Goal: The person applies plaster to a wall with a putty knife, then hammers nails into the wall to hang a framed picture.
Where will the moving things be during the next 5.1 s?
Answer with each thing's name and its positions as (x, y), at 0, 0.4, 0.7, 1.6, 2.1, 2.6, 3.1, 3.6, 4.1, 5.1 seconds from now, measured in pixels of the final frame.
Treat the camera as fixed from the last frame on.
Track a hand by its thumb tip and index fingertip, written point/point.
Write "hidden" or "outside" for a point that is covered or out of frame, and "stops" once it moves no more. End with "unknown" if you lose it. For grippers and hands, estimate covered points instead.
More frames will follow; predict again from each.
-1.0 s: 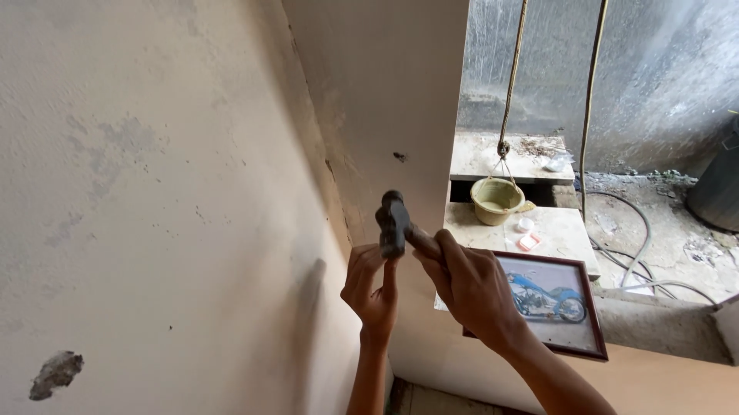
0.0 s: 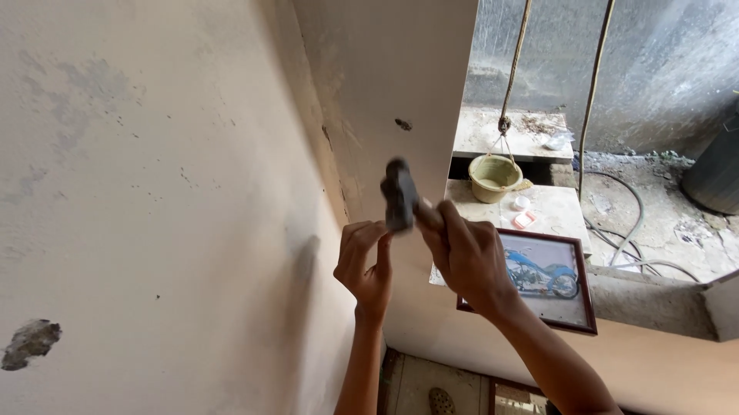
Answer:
ball-peen hammer with wooden handle: (412, 204) (411, 165) (419, 213) (413, 184) (409, 160) (415, 177) (413, 167) (414, 192) (415, 161) (496, 284)
left hand: (391, 225)/(386, 223) (391, 225)/(387, 223) (394, 227)/(390, 224) (395, 228)/(391, 225) (394, 225)/(390, 221) (394, 229)/(390, 224) (387, 232)/(382, 226) (389, 235)/(384, 228) (393, 234)/(390, 230) (483, 268)/(482, 263)
right hand: (426, 222)/(431, 213) (421, 201)/(427, 204) (423, 218)/(435, 221) (425, 207)/(429, 203) (417, 186)/(420, 191) (425, 207)/(429, 209) (418, 196)/(421, 204) (416, 211)/(422, 213) (423, 191)/(429, 206) (503, 300)/(518, 308)

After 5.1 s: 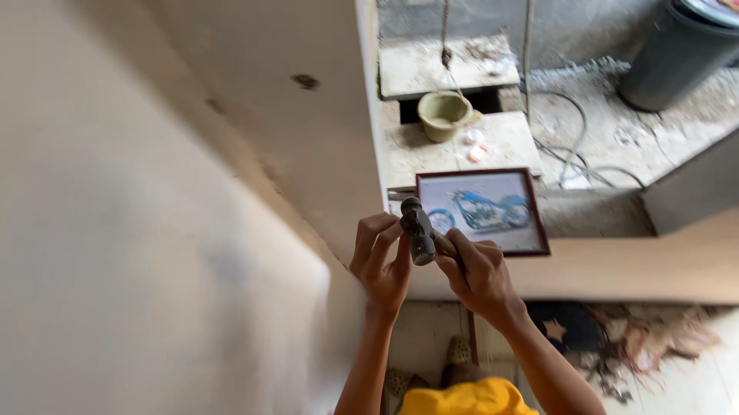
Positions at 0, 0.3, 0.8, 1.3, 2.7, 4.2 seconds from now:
ball-peen hammer with wooden handle: (427, 235) (522, 243) (626, 250) (621, 260) (499, 374) outside
left hand: (409, 225)/(404, 221) (515, 219)/(512, 212) (603, 226)/(600, 221) (603, 233)/(602, 229) outside outside
right hand: (435, 250)/(450, 253) (527, 258)/(534, 253) (624, 260)/(621, 272) (617, 271)/(619, 289) (519, 397)/(525, 388) outside

